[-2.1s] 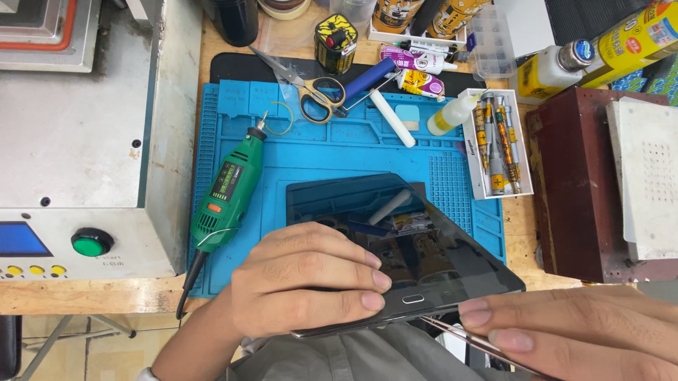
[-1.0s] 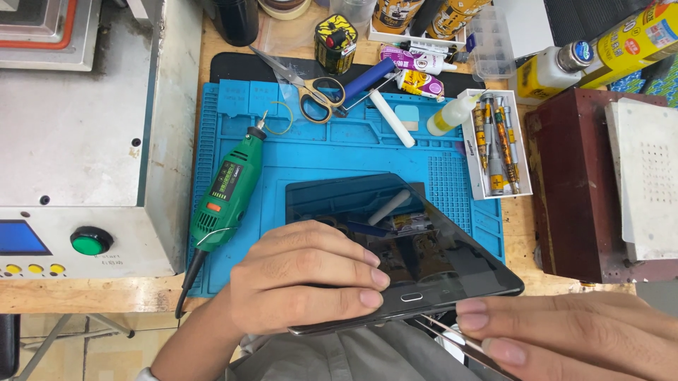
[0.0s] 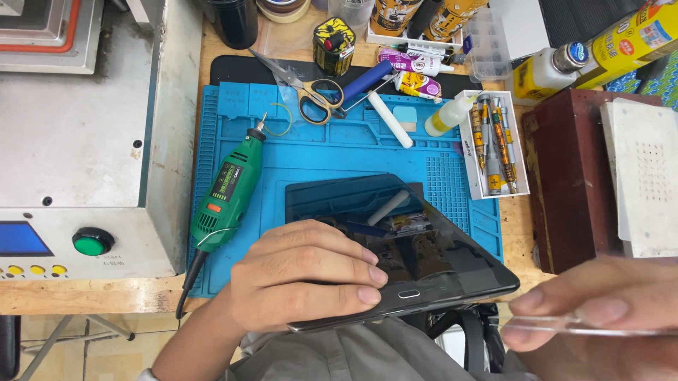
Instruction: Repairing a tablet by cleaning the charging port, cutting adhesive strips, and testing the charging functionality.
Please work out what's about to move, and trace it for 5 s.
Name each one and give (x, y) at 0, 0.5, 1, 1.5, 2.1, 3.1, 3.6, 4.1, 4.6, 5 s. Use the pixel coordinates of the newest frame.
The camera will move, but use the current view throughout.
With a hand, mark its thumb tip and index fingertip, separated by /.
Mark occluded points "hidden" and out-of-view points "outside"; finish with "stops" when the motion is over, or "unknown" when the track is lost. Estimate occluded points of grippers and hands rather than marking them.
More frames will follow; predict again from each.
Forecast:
metal tweezers: (599, 328) (560, 330) (531, 341) (527, 340) (524, 340) (516, 355) hidden hidden hidden hidden
left hand: (353, 301)/(372, 293) (354, 300)/(370, 293) (354, 300)/(370, 293) (354, 300)/(370, 293) (354, 300)/(370, 293) (349, 301)/(368, 292) (351, 299)/(370, 295) (339, 302)/(368, 294) (341, 308)/(367, 295) (338, 302)/(367, 293)
right hand: (640, 337)/(597, 314) (552, 348)/(503, 311) (499, 346)/(464, 314) (489, 346)/(460, 316) (488, 351)/(460, 316) (476, 369)/(456, 328) (479, 377)/(455, 346) (471, 378)/(446, 350) (469, 375)/(444, 351) outside/(449, 357)

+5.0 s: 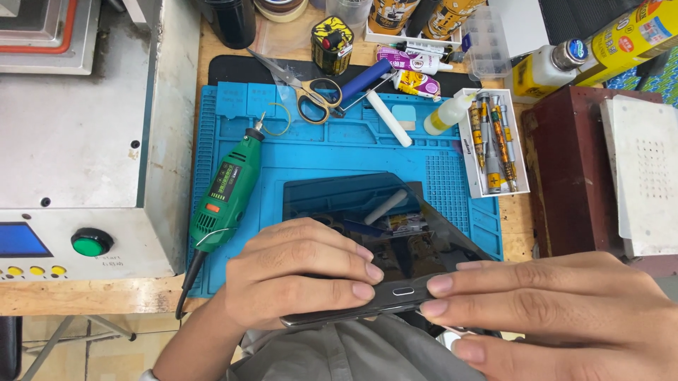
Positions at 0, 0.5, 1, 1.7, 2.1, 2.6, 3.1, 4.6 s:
gray Samsung tablet: (387, 249) (388, 250) (457, 310) (369, 345) (363, 330) (377, 336) (377, 336) (377, 330)
left hand: (338, 297)/(367, 288) (341, 301)/(367, 288) (378, 322)/(395, 304) (338, 365)/outside (347, 359)/(359, 371) outside outside (356, 359)/(356, 329)
right hand: outside/(449, 352) (472, 373)/(450, 334) (525, 222)/(561, 261) (387, 336)/(385, 321) (387, 332)/(386, 329) outside outside outside/(368, 372)

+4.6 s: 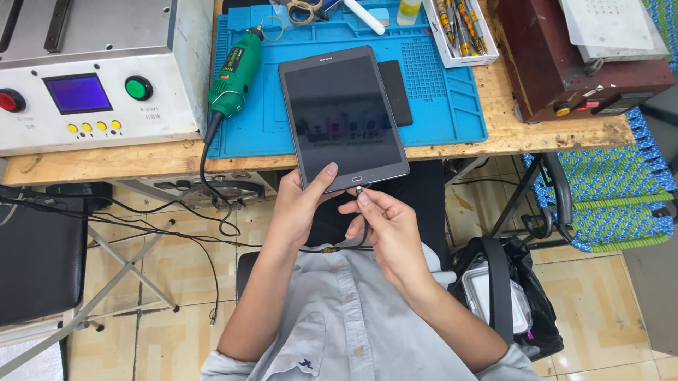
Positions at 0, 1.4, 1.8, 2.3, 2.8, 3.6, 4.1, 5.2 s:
gray Samsung tablet: (342, 116) (364, 106) (351, 93) (344, 99) stops
black charging cable: (328, 250) (325, 224) stops
left hand: (336, 168)/(338, 158) (285, 136)/(315, 110) (273, 80)/(305, 78) (275, 82)/(288, 67) (271, 93)/(284, 76) (274, 89)/(293, 67) (279, 89)/(298, 65) (272, 88)/(295, 73)
right hand: (361, 197)/(350, 189) (439, 103)/(417, 85) (419, 88)/(401, 70) (409, 100)/(392, 78) (406, 102)/(391, 81) stops

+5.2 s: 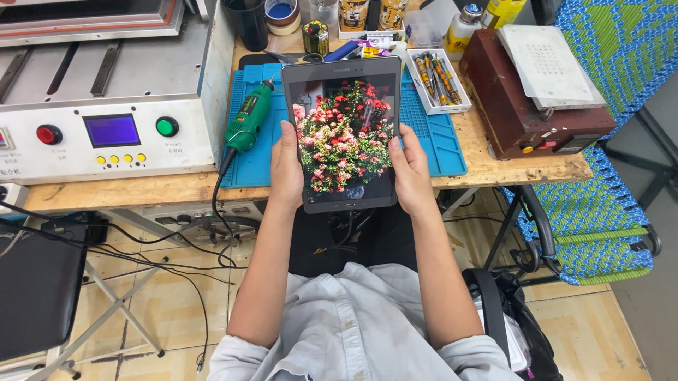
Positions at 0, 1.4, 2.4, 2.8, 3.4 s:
left hand: (288, 126)/(304, 116) outside (241, 131)/(273, 112) (273, 134)/(293, 120) (277, 132)/(300, 125)
right hand: (395, 137)/(383, 121) (383, 140)/(382, 143) (392, 136)/(392, 141) (395, 138)/(405, 123) (391, 138)/(391, 128)

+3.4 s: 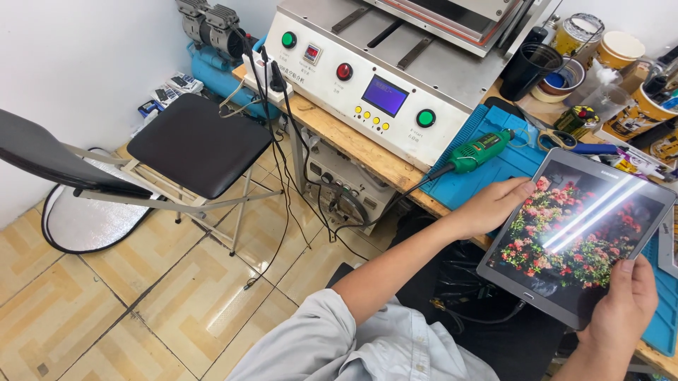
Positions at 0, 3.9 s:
gray Samsung tablet: (576, 236) (591, 256)
left hand: (532, 186)/(545, 191) (371, 234)/(376, 259)
right hand: (624, 263)/(624, 253) (645, 280)/(641, 255)

